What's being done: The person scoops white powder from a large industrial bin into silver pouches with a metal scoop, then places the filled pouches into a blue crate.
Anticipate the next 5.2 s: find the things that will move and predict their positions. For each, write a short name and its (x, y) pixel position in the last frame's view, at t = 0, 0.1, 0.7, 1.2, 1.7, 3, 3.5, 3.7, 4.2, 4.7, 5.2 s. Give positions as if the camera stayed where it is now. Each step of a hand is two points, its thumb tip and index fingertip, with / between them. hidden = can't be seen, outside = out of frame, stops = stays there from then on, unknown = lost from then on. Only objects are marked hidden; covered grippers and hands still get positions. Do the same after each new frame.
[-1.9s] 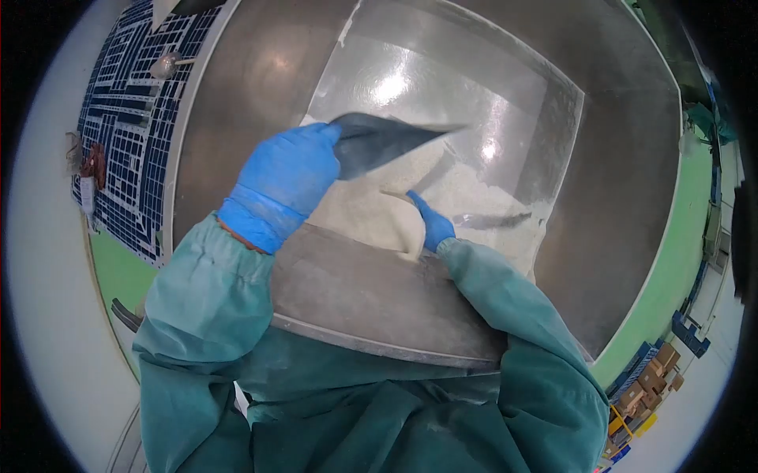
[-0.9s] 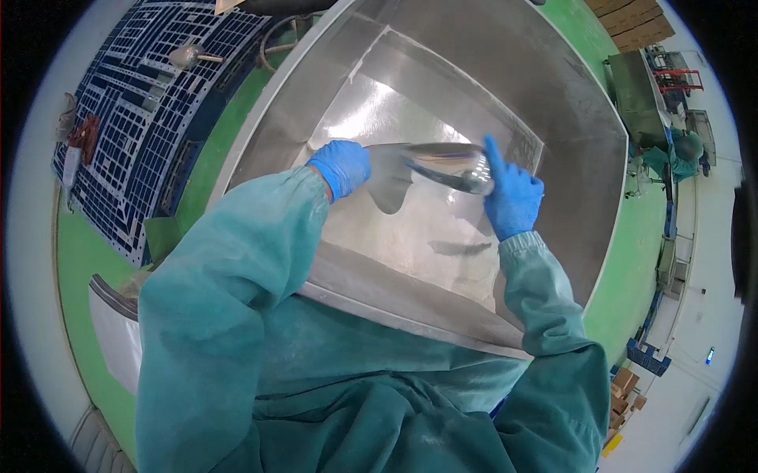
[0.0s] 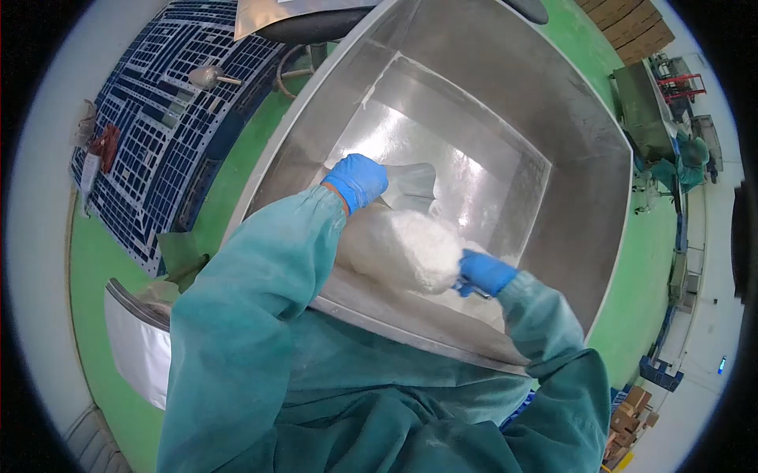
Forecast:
metal scoop: (417, 251) (436, 230) (463, 209) (415, 270) (447, 198) hidden hidden hidden hidden hidden hidden
silver foil pouch: (409, 187) (409, 178) (403, 186) (403, 185) (400, 185) (495, 382) hidden hidden outside outside outside
left hand: (368, 185)/(366, 180) (370, 185)/(367, 181) (368, 182)/(376, 165) (369, 183)/(373, 172) (366, 182)/(365, 182) (396, 383)/(403, 374) unknown
right hand: (452, 266)/(449, 277) (474, 246)/(469, 256) (480, 231)/(487, 205) (450, 279)/(443, 279) (489, 201)/(496, 202) (504, 409)/(532, 381) outside unknown

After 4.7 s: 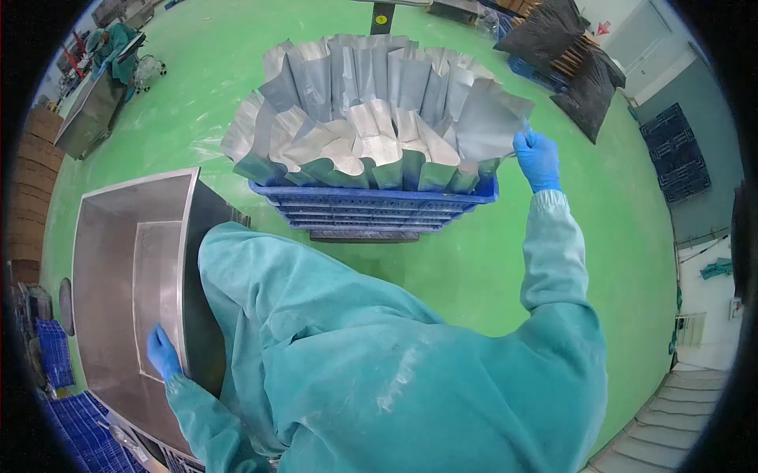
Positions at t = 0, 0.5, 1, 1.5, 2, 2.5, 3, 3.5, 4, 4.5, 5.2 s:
silver foil pouch: (488, 128) (490, 137) (473, 128) (461, 132) (494, 142) (488, 145) (492, 143) (481, 143) stops
left hand: (163, 330)/(159, 327) (471, 200)/(463, 174) (474, 186)/(465, 186) (465, 176)/(462, 177) (466, 170)/(469, 167) (464, 172)/(465, 171) (418, 179)/(424, 158) (176, 248)/(178, 231) (186, 327)/(184, 339) (169, 456)/(169, 461) (180, 445)/(188, 455)
right hand: (519, 131)/(521, 143) (518, 133)/(527, 146) (502, 139)/(491, 138) (498, 149)/(489, 149) (495, 160)/(497, 152) (486, 166)/(496, 158) (529, 142)/(545, 118) (501, 171)/(496, 165) (167, 306)/(164, 300) (174, 313)/(185, 301) (213, 384)/(208, 381)

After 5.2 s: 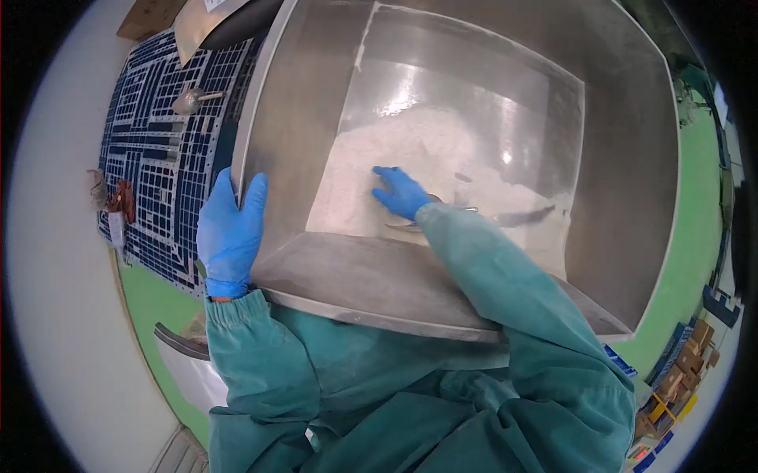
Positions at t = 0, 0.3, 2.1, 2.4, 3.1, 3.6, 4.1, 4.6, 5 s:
silver foil pouch: (193, 376) (193, 376) hidden hidden hidden (218, 406) (220, 378) (263, 455) outside
left hand: (262, 178)/(235, 170) (260, 179)/(232, 170) (246, 168)/(227, 167) (257, 180)/(234, 180) unknown
right hand: (377, 192)/(379, 171) (346, 192)/(347, 205) outside outside unknown

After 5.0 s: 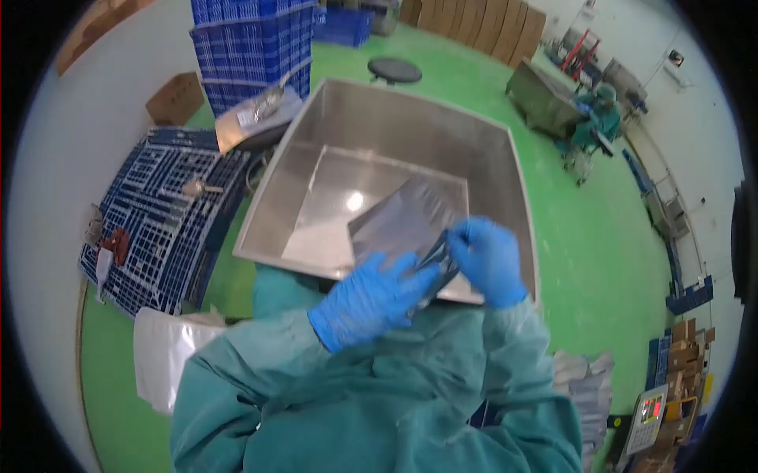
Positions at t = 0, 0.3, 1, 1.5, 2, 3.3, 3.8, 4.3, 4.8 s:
metal scoop: (355, 271) (355, 271) (356, 244) (387, 188) stops
silver foil pouch: (403, 231) (351, 169) (302, 153) (294, 159) (297, 166) (313, 170) stops
left hand: (408, 304)/(432, 271) (295, 180)/(299, 174) (286, 160)/(282, 152) (262, 167)/(258, 160) (264, 163)/(259, 159) (295, 163)/(286, 159) stops
right hand: (452, 239)/(456, 238) (431, 190)/(428, 186) (367, 263)/(348, 252) (407, 231)/(409, 223) (357, 283)/(357, 263) (430, 273)/(434, 263) (392, 303)/(399, 304) (448, 296)/(460, 291) (452, 316)/(463, 311)

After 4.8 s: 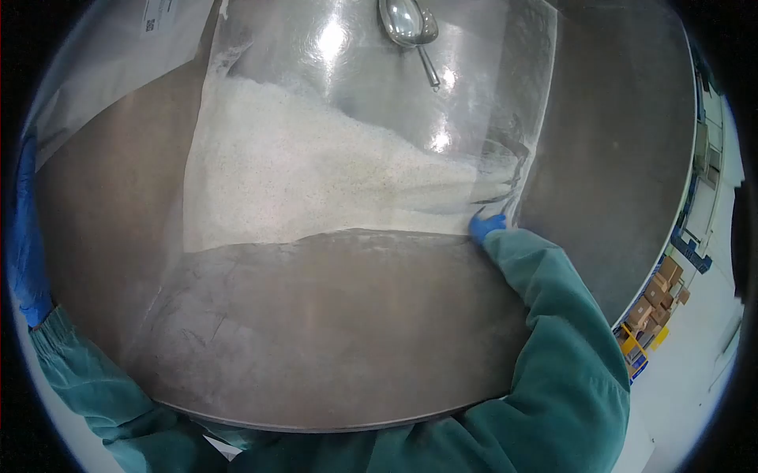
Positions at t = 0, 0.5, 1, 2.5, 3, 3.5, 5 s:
silver foil pouch: (118, 59) (117, 64) (106, 44) (145, 16) (134, 34) (118, 56) (181, 373)
large stainless steel bin: (367, 171) (367, 171) (367, 171) (367, 171) (367, 171) (367, 171) (612, 351)
right hand: (483, 213)/(500, 206) (484, 187)/(499, 158) (288, 227)/(284, 166) (507, 154)/(529, 132) (421, 205)/(440, 215) (470, 186)/(474, 187) (608, 266)/(606, 247)

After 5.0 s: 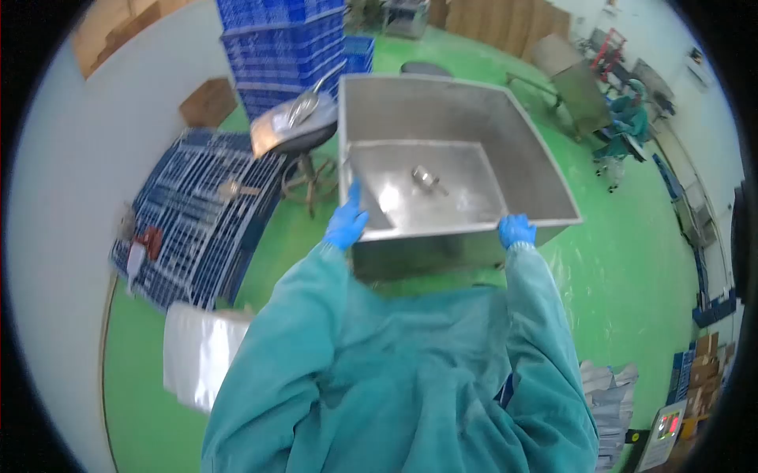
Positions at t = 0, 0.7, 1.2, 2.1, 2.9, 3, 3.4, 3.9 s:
silver foil pouch: (368, 203) (422, 248) (423, 251) (405, 205) (411, 222) (426, 234) (444, 250) (438, 236)
large stainless steel bin: (441, 171) (445, 200) (451, 191) (454, 204) (481, 206) (494, 208) (502, 216) (485, 218)
left hand: (367, 216)/(356, 182) (440, 283)/(437, 274) (441, 282)/(435, 269) (402, 232)/(403, 233) (408, 231)/(415, 229) (415, 232)/(422, 229) (417, 251)/(413, 246) (410, 236)/(409, 231)
right hand: (508, 224)/(510, 226) (490, 259)/(495, 255) (490, 258)/(496, 252) (487, 272)/(492, 275) (476, 280)/(476, 293) (476, 282)/(476, 294) stops

